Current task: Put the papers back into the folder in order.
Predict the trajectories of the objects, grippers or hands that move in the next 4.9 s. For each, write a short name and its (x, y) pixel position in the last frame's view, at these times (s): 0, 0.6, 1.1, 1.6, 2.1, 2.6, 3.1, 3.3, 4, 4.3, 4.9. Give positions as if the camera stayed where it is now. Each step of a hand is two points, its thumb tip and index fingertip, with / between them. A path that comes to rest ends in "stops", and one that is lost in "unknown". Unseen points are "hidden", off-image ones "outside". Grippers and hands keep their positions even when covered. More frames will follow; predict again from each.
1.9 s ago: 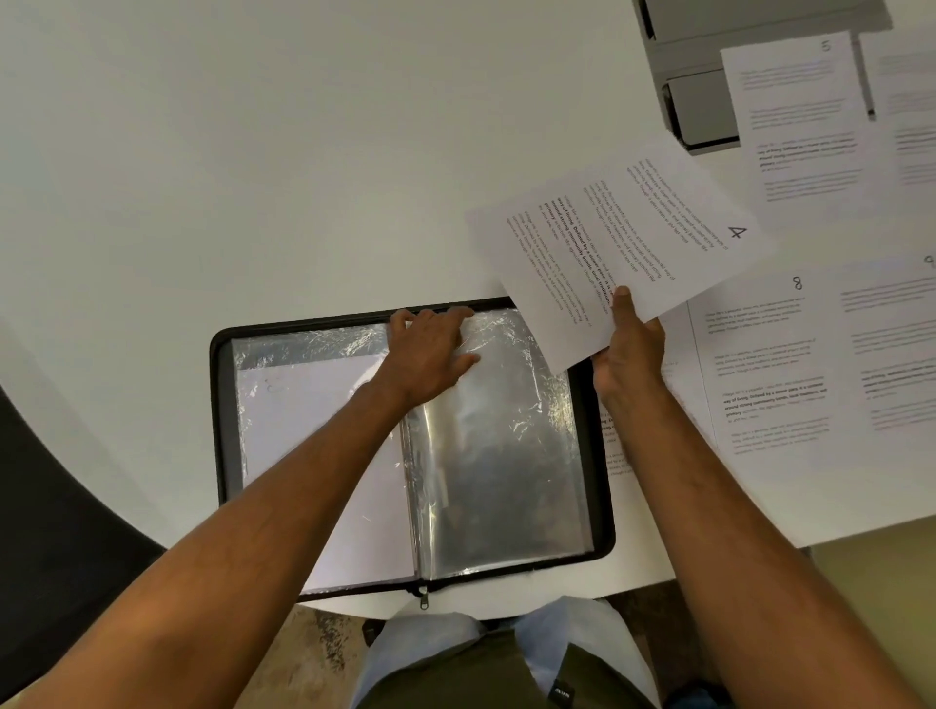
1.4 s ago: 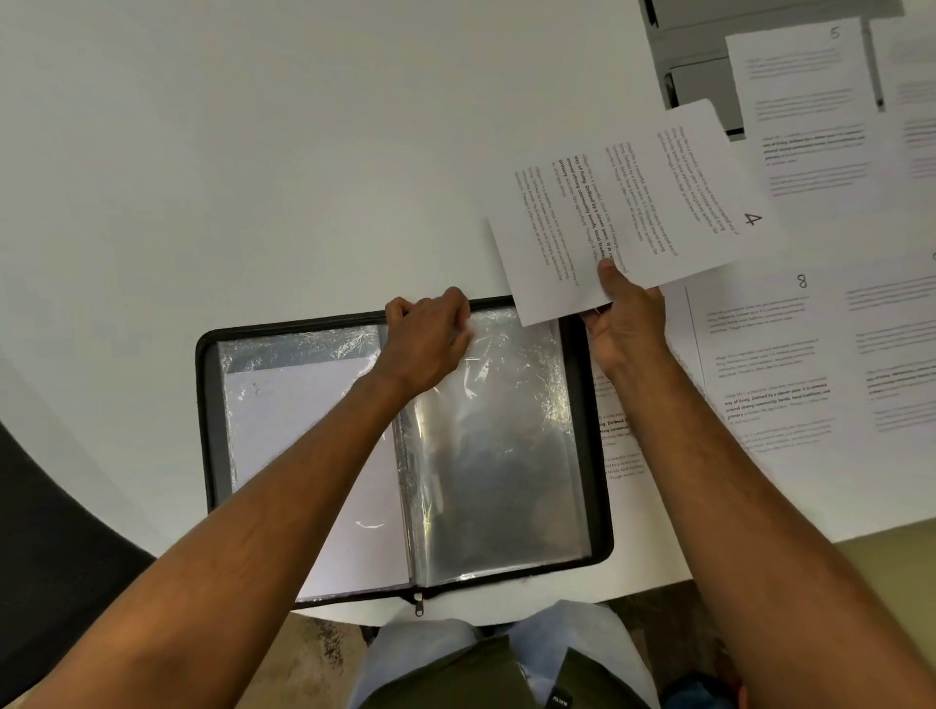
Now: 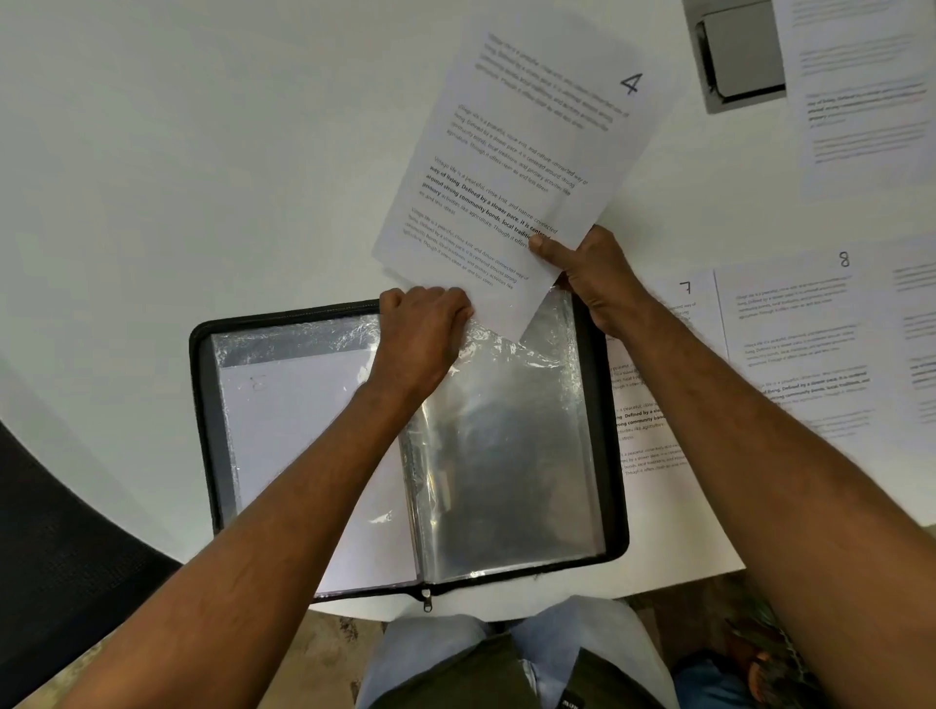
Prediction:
printed sheet numbered 4: (524, 168) (513, 194) (506, 195) (486, 220) (472, 260) (476, 307) (481, 330) (480, 346) (489, 384) (491, 399) (490, 442)
left hand: (460, 306)/(460, 319) (463, 303)/(458, 313) (400, 288)/(389, 312) (397, 273)/(399, 274) (401, 271)/(399, 286) (403, 272)/(392, 289) (404, 284)/(390, 301) (399, 275)/(394, 283) (394, 289)/(400, 281) (406, 296)/(408, 293) (425, 313)/(420, 306)
right hand: (531, 243)/(533, 222) (534, 258)/(528, 238) (535, 257)/(527, 237) (526, 271)/(515, 249) (510, 300)/(517, 273) (520, 280)/(518, 269) (515, 231)/(515, 231) (514, 257)/(521, 261) (507, 267)/(487, 257) (509, 285)/(488, 283) (500, 308)/(495, 324)

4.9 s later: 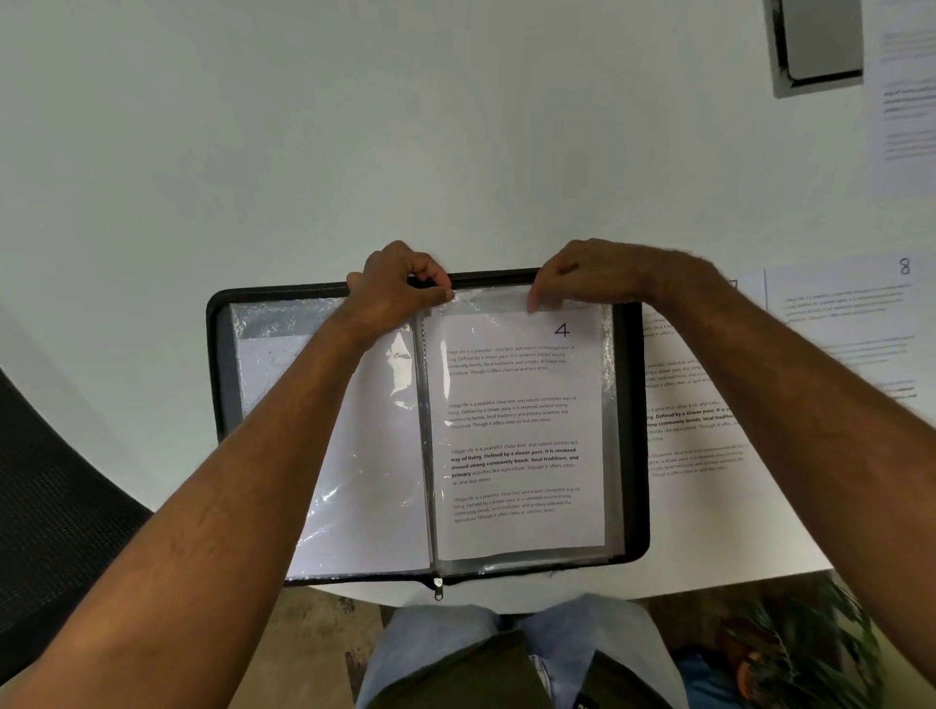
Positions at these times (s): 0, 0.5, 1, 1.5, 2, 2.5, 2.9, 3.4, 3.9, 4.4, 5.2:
printed sheet numbered 4: (516, 436) (514, 449) (518, 464) (498, 470) (371, 463) (352, 442) (329, 428) stops
printed sheet numbered 5: (904, 88) (904, 88) (904, 88) (904, 88) (904, 88) (904, 88) (904, 88) (904, 88) (904, 88) (904, 88) (923, 57)
black zip folder with clear sleeves: (427, 428) (427, 428) (427, 428) (425, 430) (432, 421) (447, 398) (418, 372) stops
left hand: (457, 296)/(452, 288) (458, 300)/(447, 288) (453, 399)/(438, 324) (455, 487)/(442, 448) (263, 466)/(334, 460) (273, 495)/(271, 481) (295, 530)/(259, 487) (508, 471)/(495, 415) (739, 330)/(720, 273) (889, 202)/(868, 146) outside/(896, 92)
right hand: (538, 296)/(530, 313) (543, 319)/(532, 320) (562, 397)/(590, 342) (513, 478)/(505, 473) (309, 550)/(335, 487) (322, 571)/(335, 522) (397, 539)/(387, 506) (615, 471)/(620, 428) (856, 350)/(873, 312) outside outside

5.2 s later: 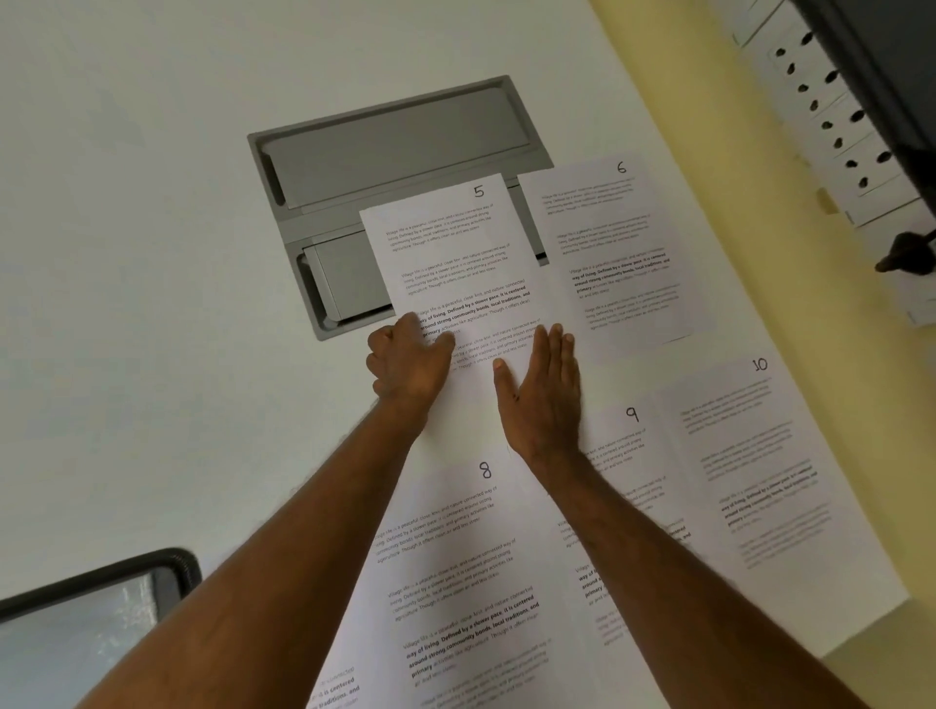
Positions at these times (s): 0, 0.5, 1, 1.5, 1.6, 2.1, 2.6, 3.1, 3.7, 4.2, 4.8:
printed sheet numbered 5: (455, 278) (457, 282) (490, 262) (462, 283) (456, 294) (399, 368) (225, 646) outside outside outside (169, 524)
left hand: (447, 331)/(420, 319) (444, 312)/(442, 324) (470, 301)/(481, 323) (483, 331)/(481, 326) (469, 345)/(461, 328) (360, 448)/(363, 409) outside outside outside outside outside
right hand: (501, 362)/(549, 329) (496, 357)/(540, 327) (516, 342)/(541, 316) (532, 327)/(548, 311) (526, 334)/(541, 320) (484, 412)/(499, 397) (276, 659)/(291, 633) outside outside outside (139, 590)/(174, 568)

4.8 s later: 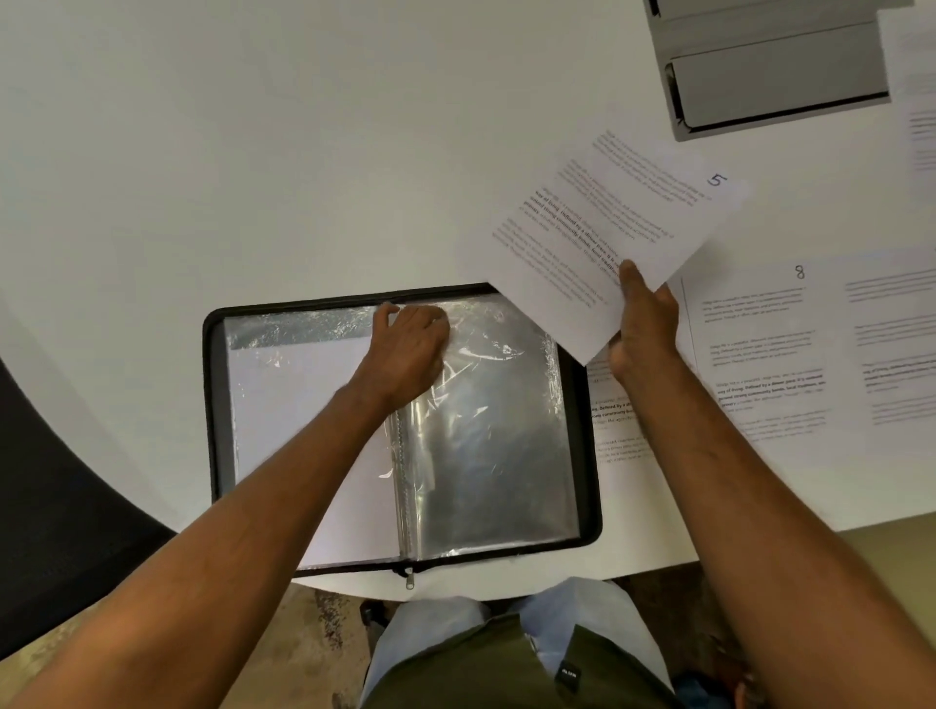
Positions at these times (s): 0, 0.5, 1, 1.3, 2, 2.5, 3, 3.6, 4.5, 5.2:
printed sheet numbered 5: (611, 237) (564, 211) (535, 201) (508, 216) (492, 222) (486, 224) (464, 257) (467, 290) (474, 349) (474, 378)
left hand: (430, 352)/(435, 347) (453, 307)/(458, 305) (449, 309)/(456, 322) (453, 303)/(454, 313) (428, 294)/(426, 304) (384, 281)/(384, 293) (391, 263)/(397, 263) (395, 270)/(392, 284) (398, 270)/(395, 278) (401, 285)/(405, 279)
right hand: (620, 262)/(624, 262) (563, 246)/(568, 246) (531, 240)/(542, 240) (520, 243)/(524, 233) (517, 259)/(516, 246) (518, 258)/(516, 246) (509, 285)/(501, 268) (511, 267)/(514, 268) (508, 273)/(506, 264) (499, 271)/(482, 268)

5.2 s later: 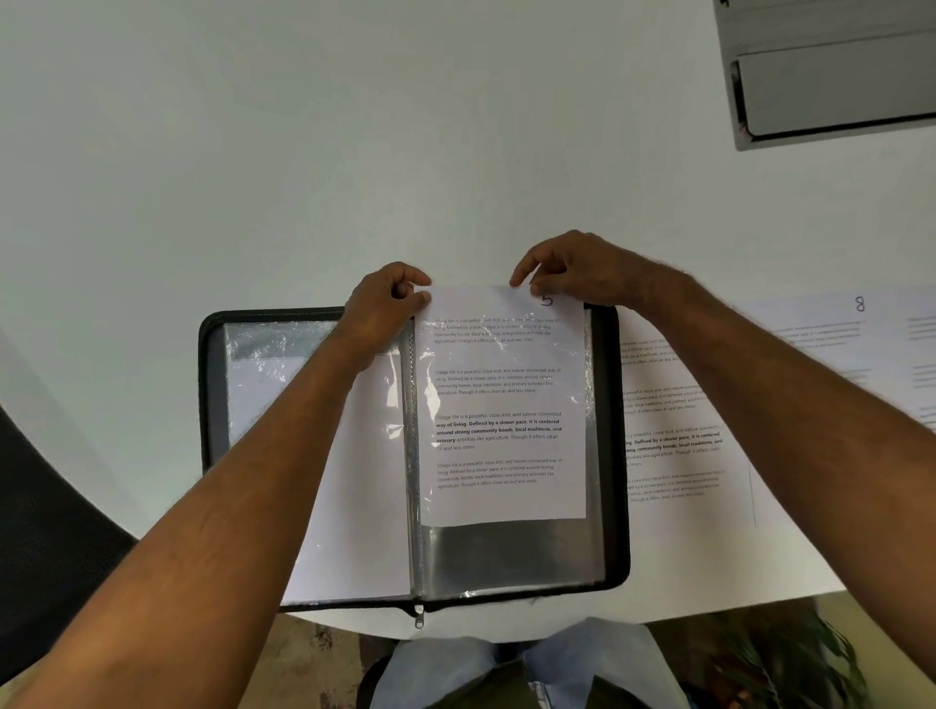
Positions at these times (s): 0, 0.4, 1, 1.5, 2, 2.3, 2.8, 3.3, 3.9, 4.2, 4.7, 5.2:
printed sheet numbered 5: (500, 405) (505, 444) (498, 470) (502, 476) (501, 475) (479, 497) (337, 507) (320, 492) (316, 482) stops
black zip folder with clear sleeves: (412, 453) (412, 453) (412, 453) (412, 453) (412, 453) (408, 460) (418, 451) (425, 430) (411, 418) stops
left hand: (424, 296)/(429, 290) (442, 313)/(444, 313) (445, 329)/(440, 313) (444, 403)/(429, 328) (458, 513)/(436, 455) (425, 488)/(430, 482) (266, 467)/(327, 472) (256, 503)/(257, 498) (339, 533)/(307, 496) (472, 522)/(459, 472) (673, 450)/(654, 398) (879, 352)/(854, 303)
right hand: (537, 289)/(518, 284) (531, 317)/(513, 321) (526, 343)/(517, 347) (545, 365)/(576, 305) (557, 478)/(556, 471) (492, 500)/(479, 492) (312, 544)/(307, 530) (326, 546)/(315, 524) (481, 528)/(469, 488) (570, 520)/(567, 476) (763, 456)/(779, 416) outside

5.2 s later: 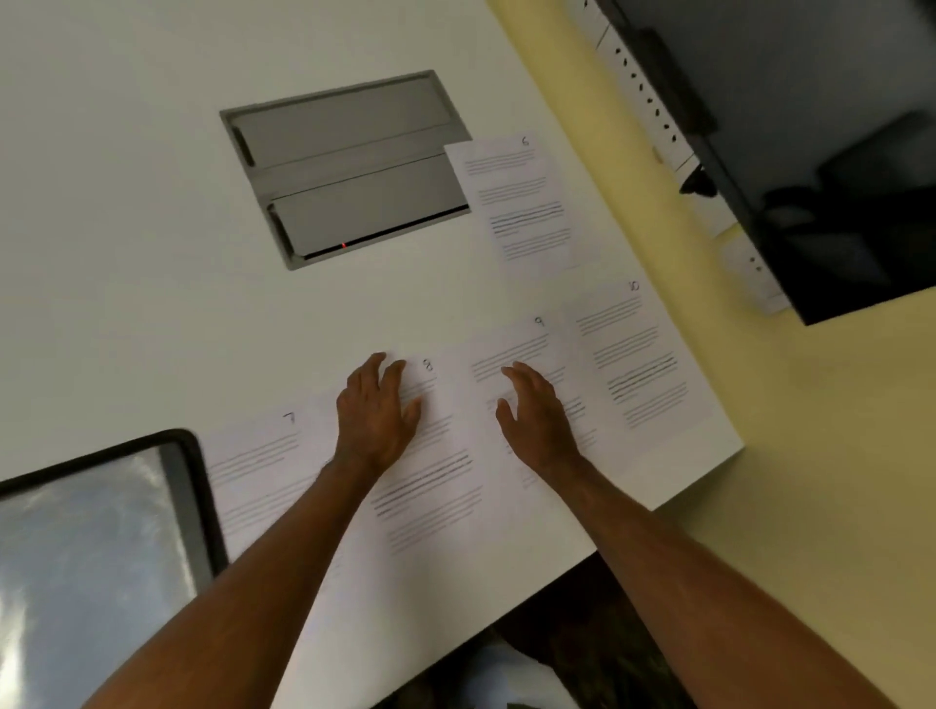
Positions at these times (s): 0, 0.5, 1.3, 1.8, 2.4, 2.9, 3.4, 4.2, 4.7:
printed sheet numbered 6: (518, 208) (518, 208) (513, 205) (512, 206) (525, 222) (470, 285) (302, 392) (118, 523) (175, 474)
left hand: (416, 407)/(394, 371) (492, 294)/(471, 260) (523, 256)/(491, 236) (522, 273)/(500, 231) (503, 264)/(479, 236) (416, 314)/(421, 312) (208, 474)/(222, 459) outside outside/(5, 522)
right hand: (501, 405)/(507, 373) (566, 289)/(579, 262) (542, 251)/(585, 231) (547, 228)/(585, 206) (565, 239)/(568, 237) (511, 306)/(517, 307) (344, 428)/(349, 414) (107, 569)/(138, 530) (150, 531)/(187, 503)

